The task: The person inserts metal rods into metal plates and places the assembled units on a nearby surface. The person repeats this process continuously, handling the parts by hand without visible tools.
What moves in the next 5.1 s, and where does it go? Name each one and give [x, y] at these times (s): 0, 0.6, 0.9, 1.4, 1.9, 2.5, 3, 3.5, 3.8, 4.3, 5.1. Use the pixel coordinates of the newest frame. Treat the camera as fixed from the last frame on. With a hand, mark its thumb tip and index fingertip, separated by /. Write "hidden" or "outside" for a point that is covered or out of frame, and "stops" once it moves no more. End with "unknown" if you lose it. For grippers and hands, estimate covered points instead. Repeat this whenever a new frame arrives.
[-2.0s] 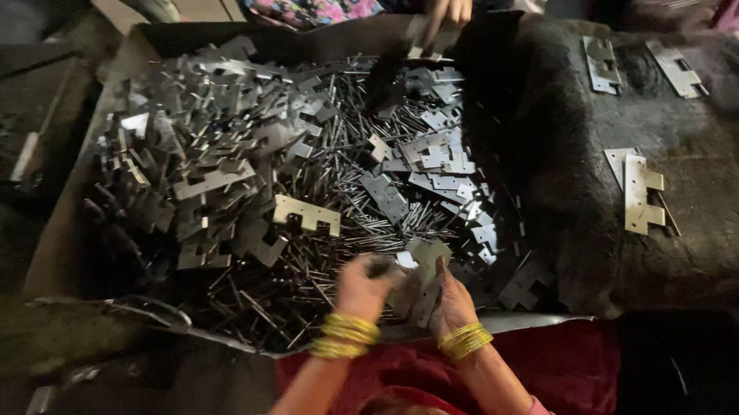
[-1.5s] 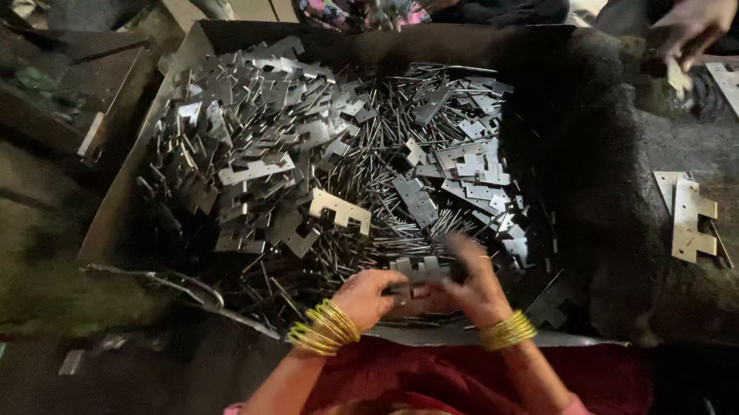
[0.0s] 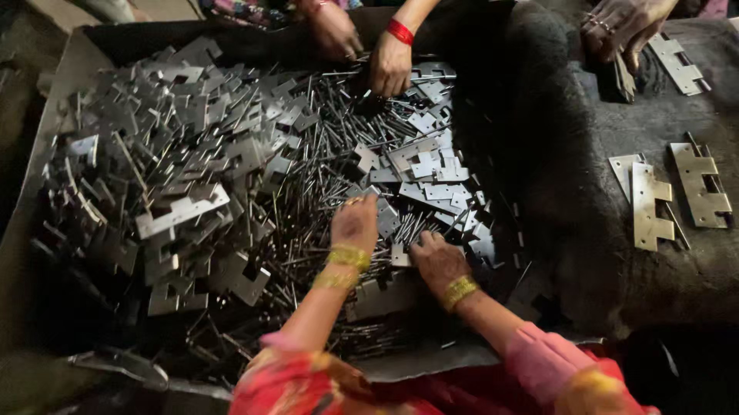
notched steel hinge plate: [402, 254] [442, 299] [419, 344] [334, 326] [696, 200] [656, 221] [656, 221] hidden hidden hidden hidden
notched steel hinge plate: [385, 217] [381, 238] hidden hidden hidden hidden hidden hidden hidden hidden hidden
notched steel hinge plate: hidden hidden hidden hidden hidden hidden [521, 222] [420, 286] [374, 284] [479, 250] [657, 203]
shiny notched hinge plate: [381, 297] [381, 297] [381, 297] [381, 297] [381, 297] [381, 297] [402, 292] hidden hidden hidden hidden
left hand: [373, 203]/[371, 206] [373, 242]/[365, 233] [398, 310]/[377, 295] [296, 275]/[290, 263] [376, 276]/[369, 272] [334, 252]/[328, 246] [377, 282]/[375, 279] [405, 295]/[394, 283] [367, 303]/[360, 287] [260, 264]/[233, 264] [211, 271]/[199, 239]
right hand: [420, 252]/[421, 253] [431, 258]/[420, 258] [409, 269]/[404, 263] [380, 309]/[377, 297] [639, 199]/[681, 177] [403, 244]/[409, 238] [494, 239]/[500, 228] [437, 262]/[418, 259] [382, 263]/[381, 257] [504, 269]/[502, 247] [330, 286]/[336, 213]

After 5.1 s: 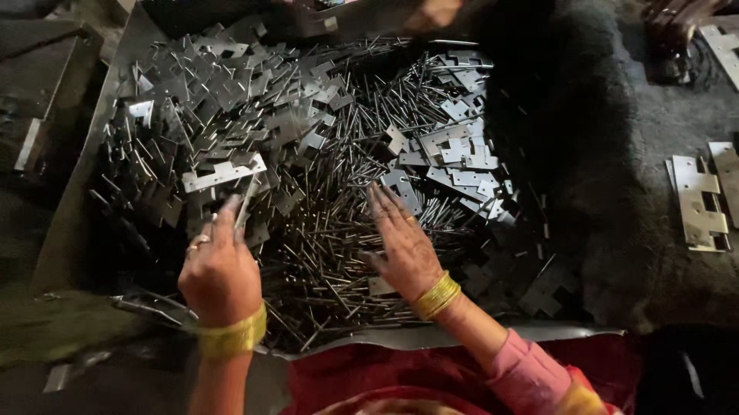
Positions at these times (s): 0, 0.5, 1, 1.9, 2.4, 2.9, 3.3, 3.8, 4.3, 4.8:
notched steel hinge plate: hidden [456, 171] [435, 203] [452, 261] [362, 242] [452, 273] [710, 185] [689, 189] [689, 189] hidden
notched steel hinge plate: hidden hidden hidden hidden hidden hidden hidden hidden [472, 196] [476, 257]
shiny notched hinge plate: [224, 173] [224, 173] [224, 173] [224, 173] [224, 173] [235, 174] [270, 191] [317, 206] stops
left hand: [246, 232]/[237, 200] [341, 231]/[334, 214] [398, 201]/[399, 200] [406, 226]/[400, 225] [362, 269]/[365, 257] [259, 206]/[232, 179] [266, 201]/[260, 222] [365, 244]/[347, 214] [419, 178]/[416, 169] [442, 177]/[438, 170]
right hand: [354, 258]/[366, 186] [455, 205]/[443, 191] [442, 218]/[436, 215] [459, 232]/[443, 238] [386, 235]/[389, 227] [456, 272]/[454, 263] [676, 194]/[727, 192] [424, 238]/[415, 236] [469, 193]/[461, 191] [478, 241]/[469, 233]

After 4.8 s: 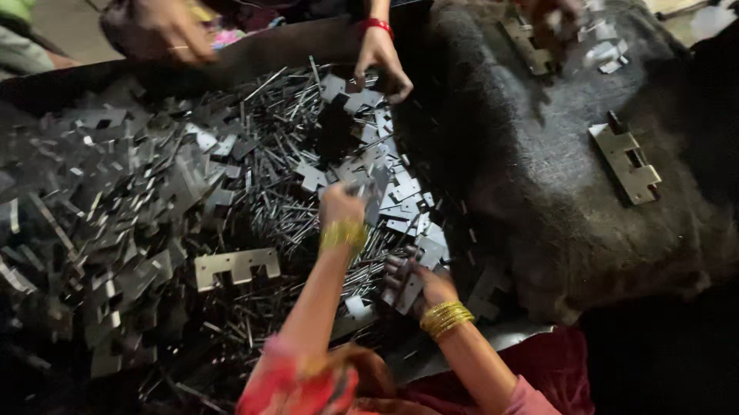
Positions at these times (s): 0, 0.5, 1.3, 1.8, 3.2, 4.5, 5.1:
notched steel hinge plate: [416, 277] [350, 294] [581, 168] [580, 167] [580, 167] hidden hidden
shiny notched hinge plate: [237, 269] [237, 269] [319, 286] [375, 298] [401, 277] [539, 212] [568, 197]
left hand: [367, 202]/[362, 195] [342, 320]/[337, 307] [244, 260]/[245, 261] [312, 325]/[319, 287] [382, 257]/[378, 243] [212, 259]/[200, 249] [314, 278]/[301, 264]
right hand: [415, 259]/[405, 252] [352, 281]/[353, 273] [565, 180]/[586, 168] [378, 275]/[367, 268] [420, 264]/[405, 264] [562, 221]/[570, 205] [384, 244]/[374, 228]

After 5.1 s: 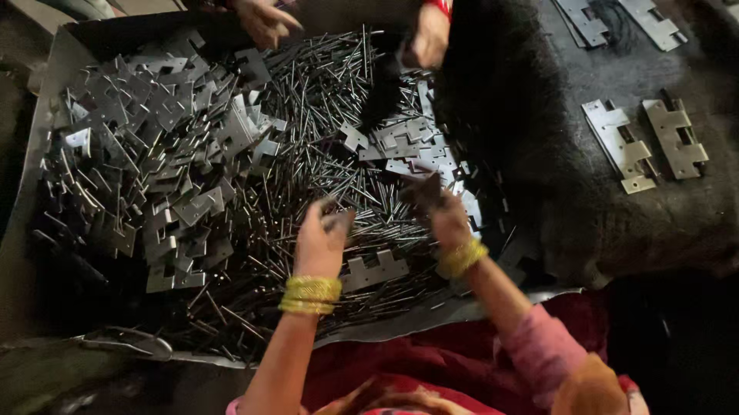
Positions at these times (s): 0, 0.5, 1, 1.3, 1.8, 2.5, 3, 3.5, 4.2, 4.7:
notched steel hinge plate: [375, 271] [373, 258] [382, 233] [378, 242] [387, 235] [611, 141] stops
notched steel hinge plate: hidden hidden hidden hidden hidden hidden [447, 203] [515, 255] [481, 257] [414, 251]
left hand: [354, 220]/[340, 209] [360, 272]/[356, 262] [367, 240]/[365, 228] [371, 271]/[362, 255] [205, 195]/[209, 227] [362, 234]/[343, 214] [385, 200]/[387, 196] [438, 181]/[439, 168] [428, 207]/[420, 178] [384, 276]/[361, 250]
right hand: [422, 196]/[413, 181] [415, 205]/[418, 204] [417, 218]/[409, 218] [383, 232]/[379, 228] [408, 238]/[400, 226] [401, 241]/[389, 227] [444, 190]/[443, 187] [514, 243]/[509, 237] [493, 235]/[481, 239] [408, 245]/[405, 239]

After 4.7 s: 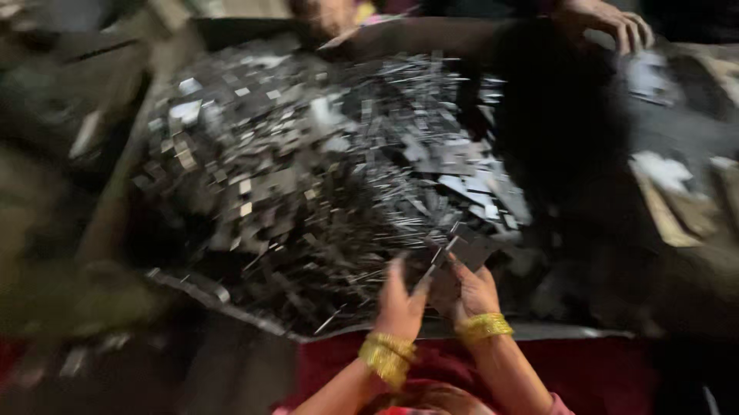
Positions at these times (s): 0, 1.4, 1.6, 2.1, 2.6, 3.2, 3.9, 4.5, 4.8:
notched steel hinge plate: [457, 263] outside outside stops
notched steel hinge plate: hidden hidden [503, 260] [448, 231] [547, 283] [455, 263] [392, 253] [699, 190] [699, 190]
notched steel hinge plate: hidden hidden hidden hidden hidden hidden hidden [412, 244] [458, 266]
left hand: [431, 275]/[413, 247] [419, 223]/[434, 214] [495, 315]/[505, 301] [381, 241]/[371, 213] [494, 196]/[522, 178] [447, 297]/[439, 269] [277, 186]/[279, 196] [385, 263]/[369, 230] [433, 281]/[417, 254]
right hand: [453, 256]/[450, 250] outside [508, 255]/[467, 266] [456, 234]/[448, 228] [549, 276]/[542, 270] [453, 253]/[442, 253] [414, 266]/[409, 258] [662, 204]/[711, 214] [467, 246]/[459, 233]

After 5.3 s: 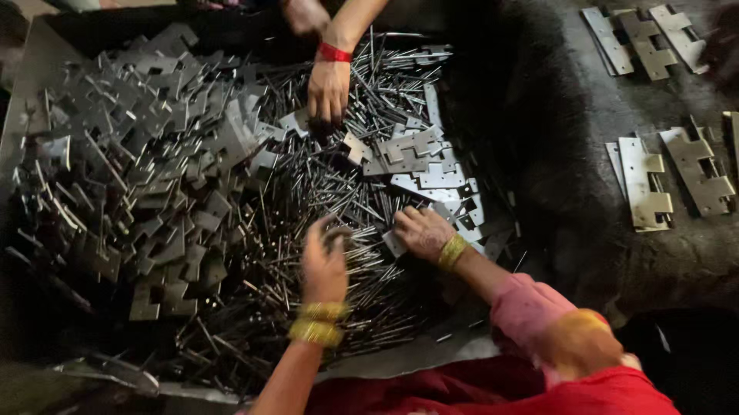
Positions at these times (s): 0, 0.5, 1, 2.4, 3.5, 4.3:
notched steel hinge plate: [397, 240] [486, 270] [424, 283] [434, 260] [638, 155] [638, 155]
notched steel hinge plate: hidden hidden hidden hidden [377, 247] [517, 282]
left hand: [339, 240]/[335, 219] [435, 196]/[452, 172] [411, 266]/[445, 232] [176, 272]/[173, 278] [290, 291]/[283, 269] [408, 215]/[397, 191]
right hand: [408, 234]/[403, 228] [498, 250]/[487, 243] [434, 243]/[409, 243] [450, 276]/[450, 265] [388, 249]/[384, 247] [516, 259]/[508, 255]

